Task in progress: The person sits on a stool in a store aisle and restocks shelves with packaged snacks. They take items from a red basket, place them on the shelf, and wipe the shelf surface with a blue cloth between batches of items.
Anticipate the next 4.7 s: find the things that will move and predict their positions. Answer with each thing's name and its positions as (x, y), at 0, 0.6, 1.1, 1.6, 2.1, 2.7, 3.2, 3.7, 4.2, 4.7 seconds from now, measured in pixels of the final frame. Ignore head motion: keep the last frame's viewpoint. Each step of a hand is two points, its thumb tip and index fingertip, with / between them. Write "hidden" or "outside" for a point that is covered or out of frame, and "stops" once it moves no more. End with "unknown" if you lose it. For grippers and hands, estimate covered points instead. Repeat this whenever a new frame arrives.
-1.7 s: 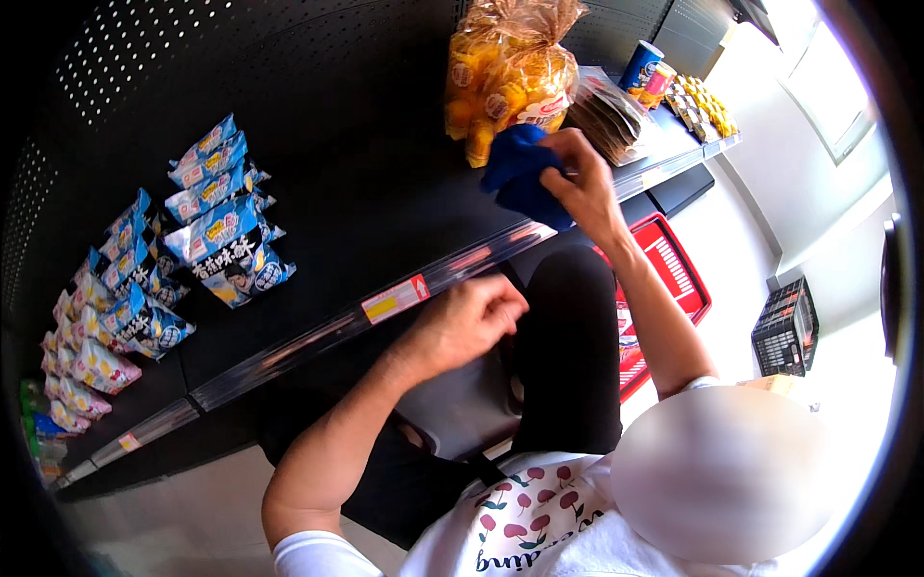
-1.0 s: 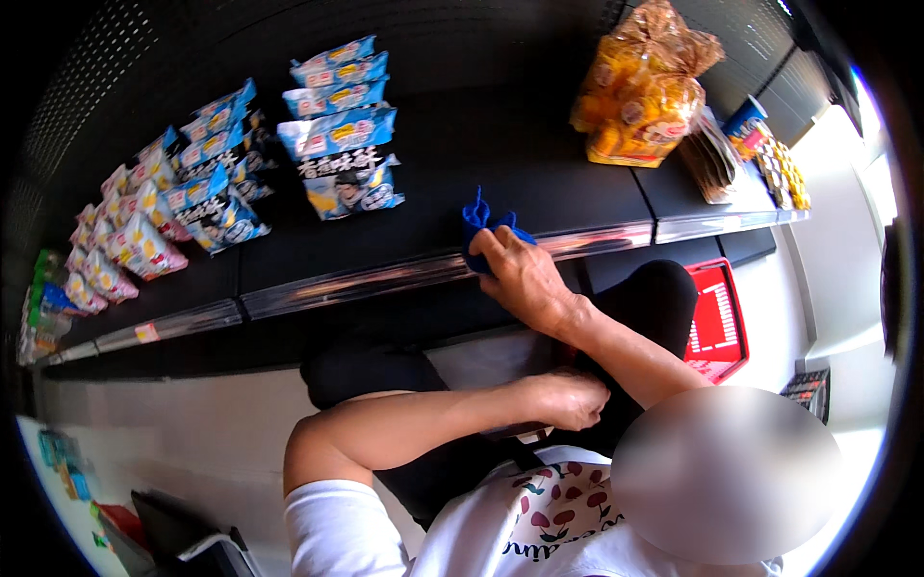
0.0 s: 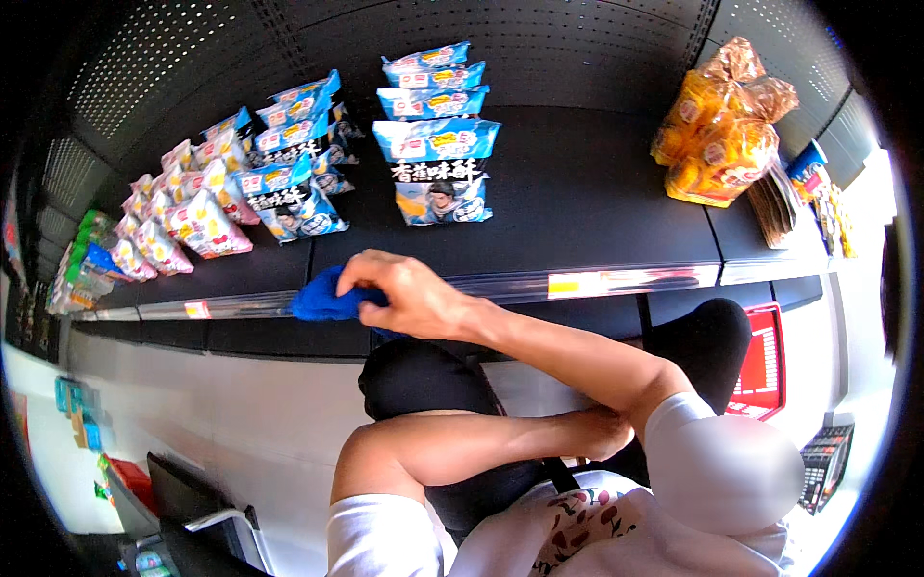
blue cloth: (332, 296) (568, 233) (555, 197) (531, 124) (591, 127) (612, 223) (570, 125) (684, 4) (583, 100) outside
left hand: (607, 439)/(608, 437) (611, 442)/(616, 420) (628, 434)/(622, 421) (625, 430)/(620, 419) (627, 408)/(623, 399) (631, 420)/(626, 406) (621, 401)/(620, 394) (617, 417)/(616, 411) stops
right hand: (370, 307)/(353, 288) (605, 262)/(590, 236) (563, 219)/(545, 199) (546, 134)/(530, 119) (607, 144)/(596, 124) (632, 248)/(615, 228) (592, 139)/(585, 121) outside (600, 113)/(598, 99) outside

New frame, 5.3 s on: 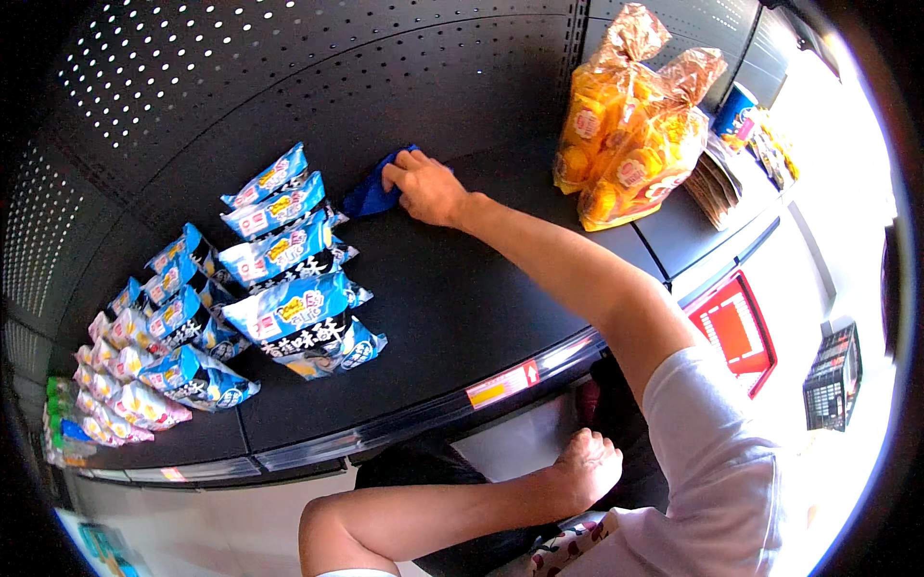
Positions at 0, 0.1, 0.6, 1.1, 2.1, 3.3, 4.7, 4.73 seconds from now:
blue cloth: (377, 189) (415, 178) (504, 142) (498, 222) (637, 226) (553, 304) (675, 314) (686, 317)
left hand: (597, 473)/(596, 464) (601, 468)/(599, 460) (597, 467)/(595, 459) (591, 448)/(590, 444) (584, 439)/(571, 433) (575, 296)/(560, 279) (543, 268)/(551, 265) (543, 268)/(551, 265)
right hand: (409, 192)/(396, 183) (443, 177)/(431, 168) (515, 146)/(512, 132) (541, 234)/(525, 210) (679, 245)/(677, 232) (617, 312)/(599, 288) (758, 311)/(726, 298) (768, 314)/(739, 300)

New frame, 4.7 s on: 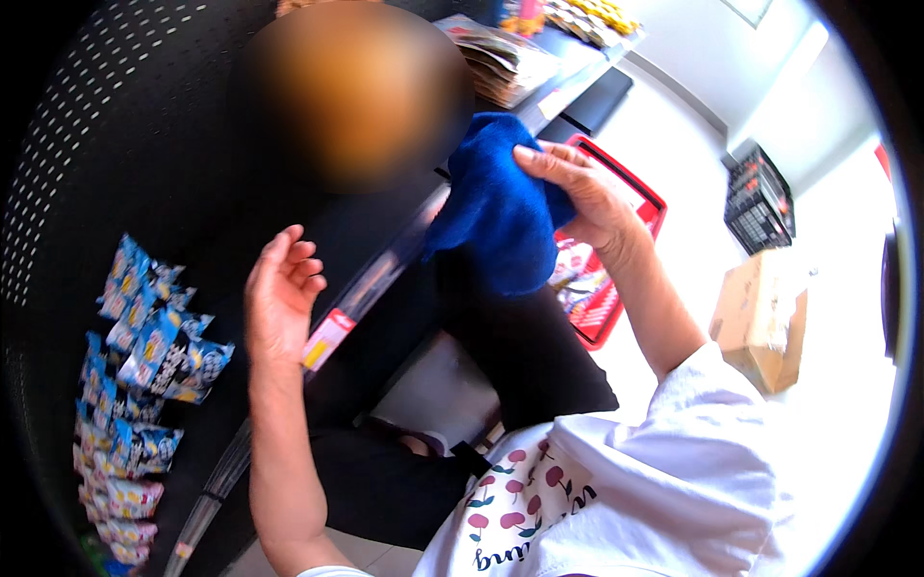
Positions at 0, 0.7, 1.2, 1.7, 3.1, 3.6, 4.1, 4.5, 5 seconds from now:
blue cloth: (501, 203) (677, 231) (646, 250) stops
white snack bag with blue trim: (583, 296) (583, 296) (583, 296) (579, 297) (282, 178) (222, 215) (232, 199) (203, 171) (200, 168)
left hand: (280, 236)/(298, 229) (297, 232)/(307, 227) (315, 235)/(325, 230) (326, 237)/(335, 236) (315, 248)/(291, 215) (258, 257)/(248, 244) (248, 262)/(237, 255) (218, 233)/(197, 224) (216, 228)/(197, 225)
right hand: (530, 154)/(506, 159) (688, 226)/(681, 223) (636, 282)/(634, 266) (594, 290)/(590, 281) (292, 100)/(289, 82) (238, 137)/(223, 111) (290, 227)/(293, 190) (259, 198)/(268, 167) (261, 186)/(262, 153)

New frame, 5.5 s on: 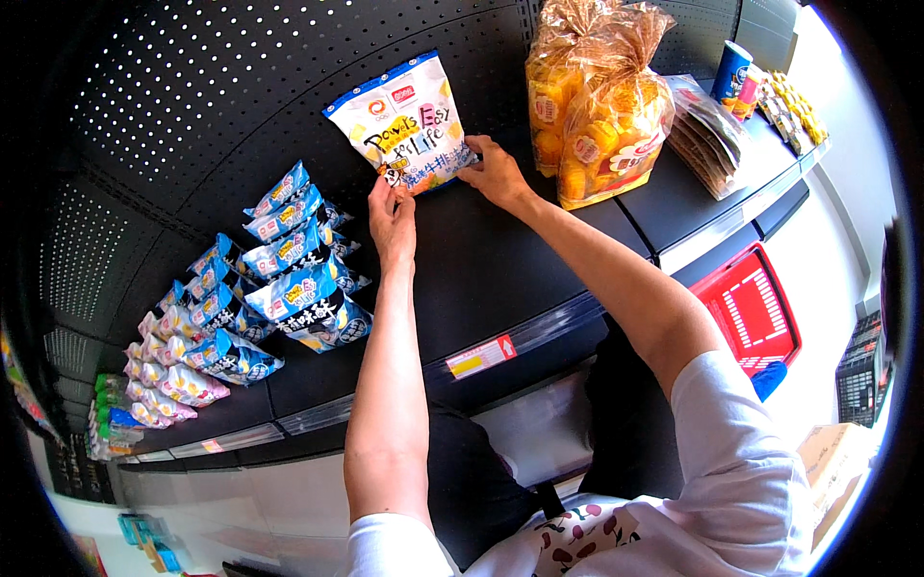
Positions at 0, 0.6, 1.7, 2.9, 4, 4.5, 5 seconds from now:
white snack bag with blue trim: (404, 127) (404, 128) (395, 104) stops
white snack bag with red trim: (706, 373) (706, 373) (706, 373) (714, 380) (453, 183) (423, 157) (419, 145)
left hand: (409, 191)/(385, 175) (400, 191)/(376, 185) (500, 265)/(505, 234) (503, 255)/(508, 249) (443, 227)/(412, 192) (425, 200)/(402, 187) (425, 205)/(400, 195)
right hand: (462, 171)/(471, 139) (465, 175)/(473, 145) (724, 351)/(725, 336) (732, 371)/(737, 367) (463, 115)/(466, 107) (415, 98)/(418, 86) (479, 187)/(487, 153)

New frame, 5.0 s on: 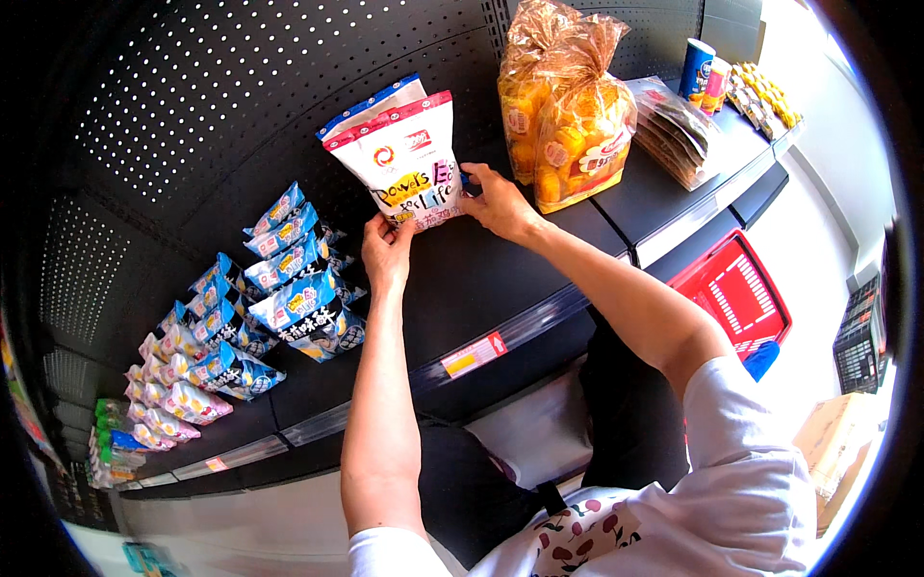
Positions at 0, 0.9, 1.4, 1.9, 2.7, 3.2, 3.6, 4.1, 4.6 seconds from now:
yellow snack bag: hidden hidden hidden (663, 331) (722, 302) (592, 224) (437, 220) (435, 216) (429, 203)
left hand: (411, 221)/(388, 213) (413, 219)/(376, 209) (396, 212)/(372, 207) (385, 221)/(377, 210) unknown
right hand: (461, 201)/(466, 168) (466, 204)/(469, 169) (578, 243)/(556, 232) (680, 329)/(675, 312) (755, 293)/(753, 290) (630, 168)/(626, 154) (445, 164)/(442, 153) (439, 162)/(428, 136) (481, 240)/(490, 205)

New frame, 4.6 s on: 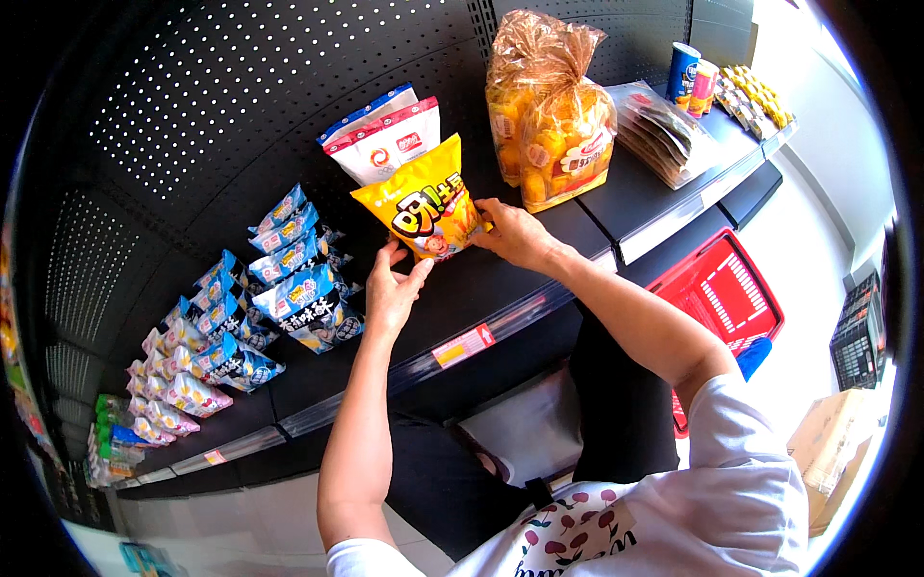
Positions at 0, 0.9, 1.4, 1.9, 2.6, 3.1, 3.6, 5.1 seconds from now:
red shopping basket: (718, 306) (718, 306) (718, 306) (730, 332) (753, 291) (749, 289) (743, 285) (769, 276)
left hand: (426, 262)/(398, 245) (415, 257)/(399, 265) (464, 272)/(455, 301) (504, 288)/(484, 310) (533, 300)/(513, 315) (565, 337)/(544, 347) (610, 458)/(611, 461) (635, 437)/(638, 441)
right hand: (471, 239)/(480, 206) (494, 227)/(495, 203) (654, 360)/(672, 334) (636, 375)/(640, 366) (705, 330)/(715, 330) (701, 323)/(703, 324) (707, 328)/(713, 325) (716, 322)/(713, 321)

